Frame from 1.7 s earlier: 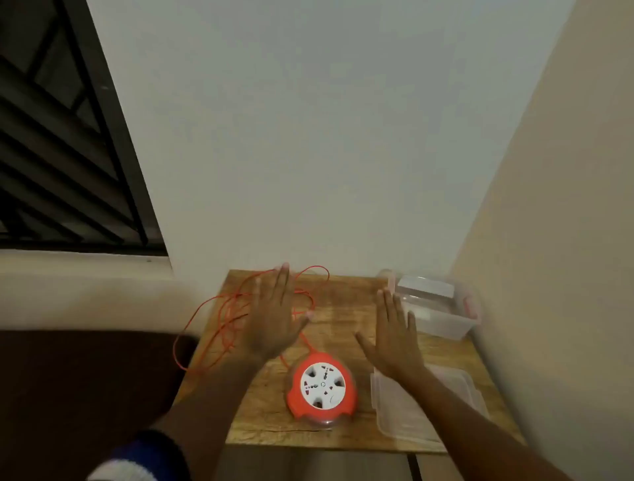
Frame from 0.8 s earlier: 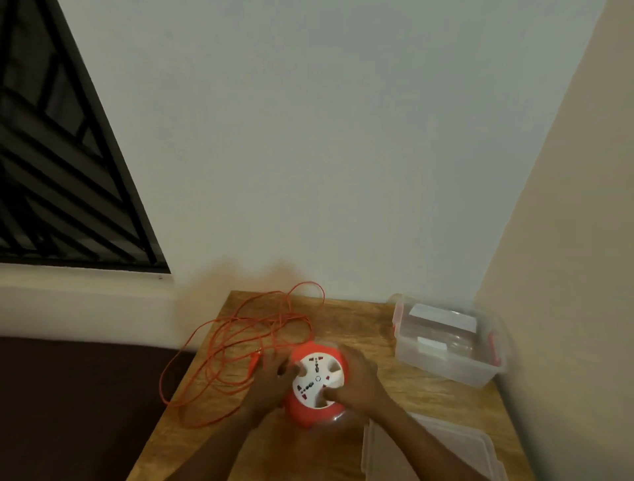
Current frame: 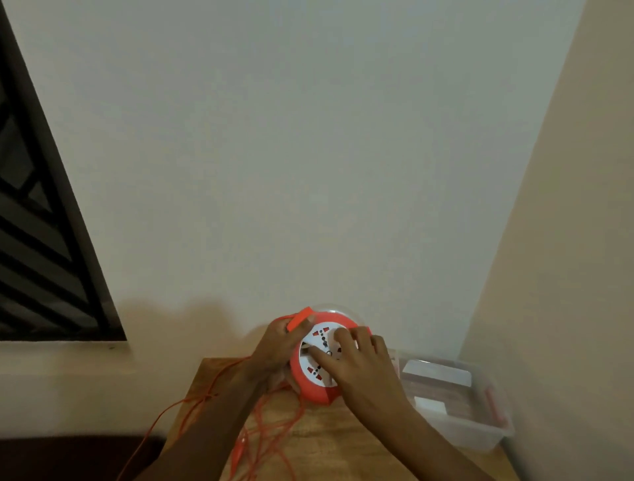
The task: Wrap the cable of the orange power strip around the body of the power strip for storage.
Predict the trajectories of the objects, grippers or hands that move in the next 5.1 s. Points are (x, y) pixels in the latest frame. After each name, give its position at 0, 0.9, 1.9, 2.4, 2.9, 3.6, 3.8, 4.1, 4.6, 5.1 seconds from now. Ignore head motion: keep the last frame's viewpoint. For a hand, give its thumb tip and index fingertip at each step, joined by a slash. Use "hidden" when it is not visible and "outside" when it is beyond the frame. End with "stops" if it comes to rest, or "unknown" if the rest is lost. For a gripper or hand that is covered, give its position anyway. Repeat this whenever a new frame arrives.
orange and white power strip reel with cable: (328, 354) (313, 359) (324, 369) (323, 381) (324, 378) (321, 369) (324, 371) (333, 366) (330, 361) (333, 369)
left hand: (312, 314)/(318, 322) (289, 315)/(302, 326) (296, 320)/(308, 337) (300, 326)/(311, 342) (302, 328)/(313, 343) (293, 319)/(305, 333) (301, 321)/(312, 337) (310, 317)/(319, 333) (302, 310)/(312, 321) (311, 317)/(319, 333)
right hand: (338, 390)/(316, 349) (311, 376)/(313, 334) (327, 382)/(332, 351) (321, 408)/(299, 373) (316, 404)/(312, 357) (323, 395)/(302, 350) (321, 397)/(304, 352) (312, 368)/(327, 328) (317, 380)/(313, 336) (329, 385)/(311, 347)

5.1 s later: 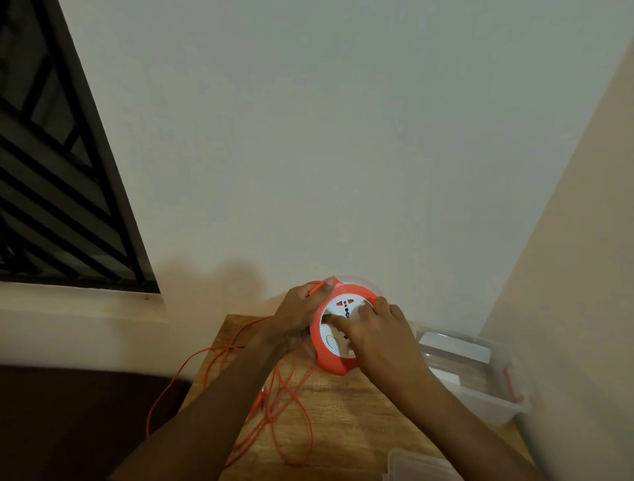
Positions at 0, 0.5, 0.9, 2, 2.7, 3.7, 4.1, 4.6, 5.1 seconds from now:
orange and white power strip reel with cable: (350, 325) (358, 313) (348, 309) (354, 307) (349, 307) (354, 307) (355, 310) (358, 311) (368, 316)
left hand: (331, 277)/(338, 294) (334, 269)/(348, 284) (328, 264)/(340, 280) (332, 263)/(344, 277) (329, 263)/(341, 275) (333, 257)/(345, 267) (338, 264)/(343, 272) (340, 266)/(344, 272) (345, 270)/(353, 280)
right hand: (344, 343)/(329, 306) (337, 314)/(362, 301) (349, 342)/(330, 305) (350, 322)/(357, 295) (352, 325)/(328, 291) (350, 342)/(337, 298) (354, 335)/(340, 289) (343, 325)/(345, 282) (363, 317)/(376, 292)

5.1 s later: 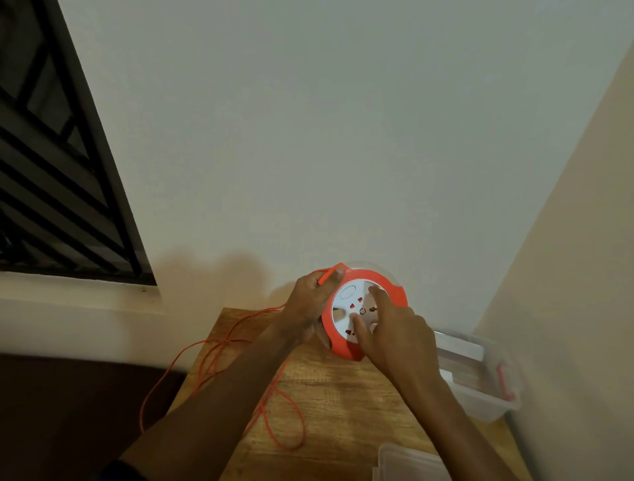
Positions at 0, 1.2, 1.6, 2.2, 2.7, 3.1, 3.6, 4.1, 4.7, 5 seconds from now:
orange and white power strip reel with cable: (362, 311) (354, 298) (353, 299) (353, 291) (348, 294) (356, 298) (359, 291) (357, 283) (350, 290) (351, 295)
left hand: (340, 265)/(347, 276) (333, 254)/(342, 266) (335, 255)/(342, 262) (333, 250)/(342, 257) (326, 250)/(333, 260) (339, 252)/(344, 262) (342, 246)/(349, 257) (330, 240)/(339, 251) (332, 242)/(341, 253) (338, 249)/(347, 258)
right hand: (356, 313)/(369, 288) (359, 311)/(357, 284) (355, 328)/(337, 280) (351, 281)/(368, 267) (353, 323)/(335, 293) (350, 322)/(339, 272) (345, 286)/(364, 262) (340, 302)/(371, 260) (360, 324)/(333, 287) (358, 322)/(337, 291)

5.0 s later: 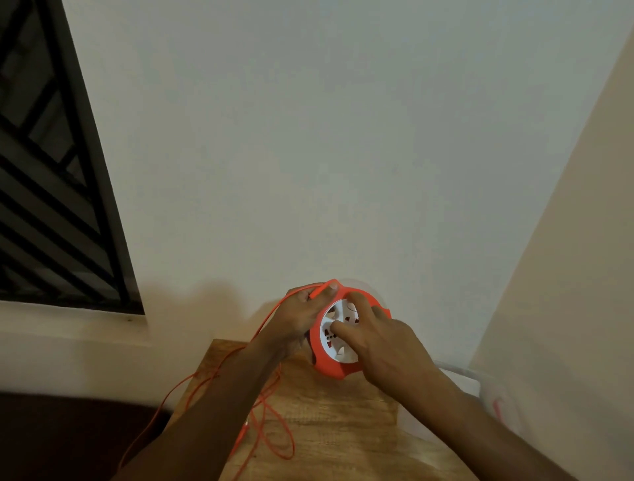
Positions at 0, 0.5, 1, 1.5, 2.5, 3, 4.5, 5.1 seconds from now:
orange and white power strip reel with cable: (349, 330) (347, 332) (351, 330) (355, 325) (345, 324) (354, 322) (350, 310) (352, 331)
left hand: (336, 283)/(344, 292) (335, 286)/(340, 294) (337, 284)/(342, 291) (340, 281)/(346, 292) (328, 280)/(333, 288) (337, 278)/(341, 292) (326, 268)/(335, 278) (339, 284)/(346, 291)
right hand: (355, 359)/(334, 326) (354, 356)/(337, 312) (354, 353)/(337, 305) (343, 348)/(347, 296) (346, 360)/(323, 330) (355, 335)/(361, 294) (332, 346)/(333, 319) (361, 358)/(328, 322)

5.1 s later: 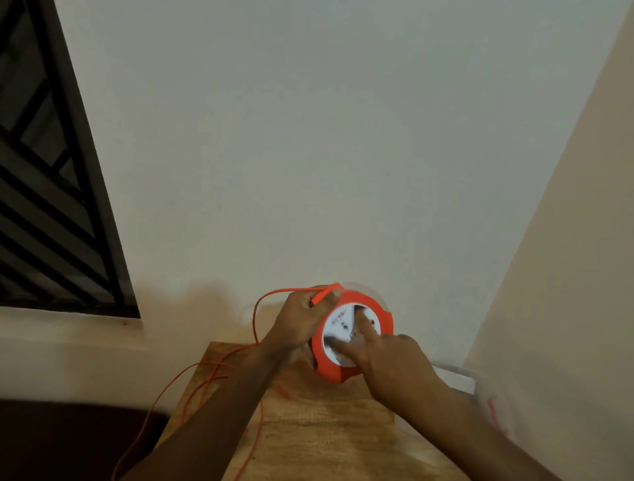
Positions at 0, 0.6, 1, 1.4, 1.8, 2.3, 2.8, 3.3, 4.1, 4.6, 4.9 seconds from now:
left hand: (337, 286)/(344, 293) (326, 280)/(335, 294) (330, 282)/(339, 290) (335, 283)/(342, 290) (336, 279)/(341, 290) (336, 280)/(344, 287) (347, 286)/(350, 292) (336, 278)/(342, 285) (334, 278)/(341, 285) (339, 278)/(345, 283) (335, 271)/(333, 297)
right hand: (360, 360)/(327, 325) (342, 346)/(354, 313) (359, 376)/(335, 345) (355, 367)/(331, 341) (346, 346)/(359, 296) (359, 347)/(351, 335) (366, 366)/(344, 345) (365, 352)/(331, 311) (352, 355)/(341, 339) (348, 347)/(344, 292) (341, 337)/(362, 300)

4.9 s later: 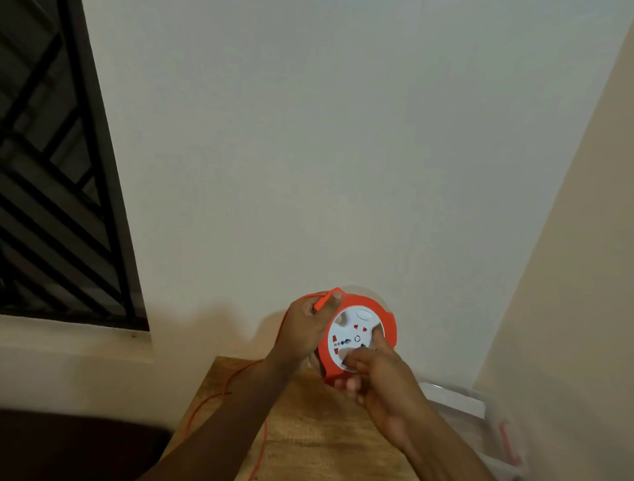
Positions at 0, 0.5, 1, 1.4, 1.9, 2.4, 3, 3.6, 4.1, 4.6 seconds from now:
orange and white power strip reel with cable: (357, 338) (348, 339) (348, 352) (352, 336) (352, 342) (362, 339) (353, 335) (366, 331) (363, 341) (358, 352)
left hand: (339, 288)/(338, 313) (335, 292)/(342, 302) (350, 308)/(351, 311) (332, 292)/(339, 299) (333, 294)/(340, 302) (351, 296)/(352, 297) (340, 291)/(342, 292) (349, 286)/(352, 288) (343, 294)/(352, 305) (343, 296)/(351, 301)
right hand: (345, 354)/(366, 317) (363, 396)/(357, 371) (350, 390)/(328, 362) (354, 360)/(353, 306) (355, 385)/(333, 350) (343, 341)/(348, 320) (365, 404)/(349, 366) (356, 348)/(356, 305) (364, 370)/(361, 325) (372, 383)/(340, 350)

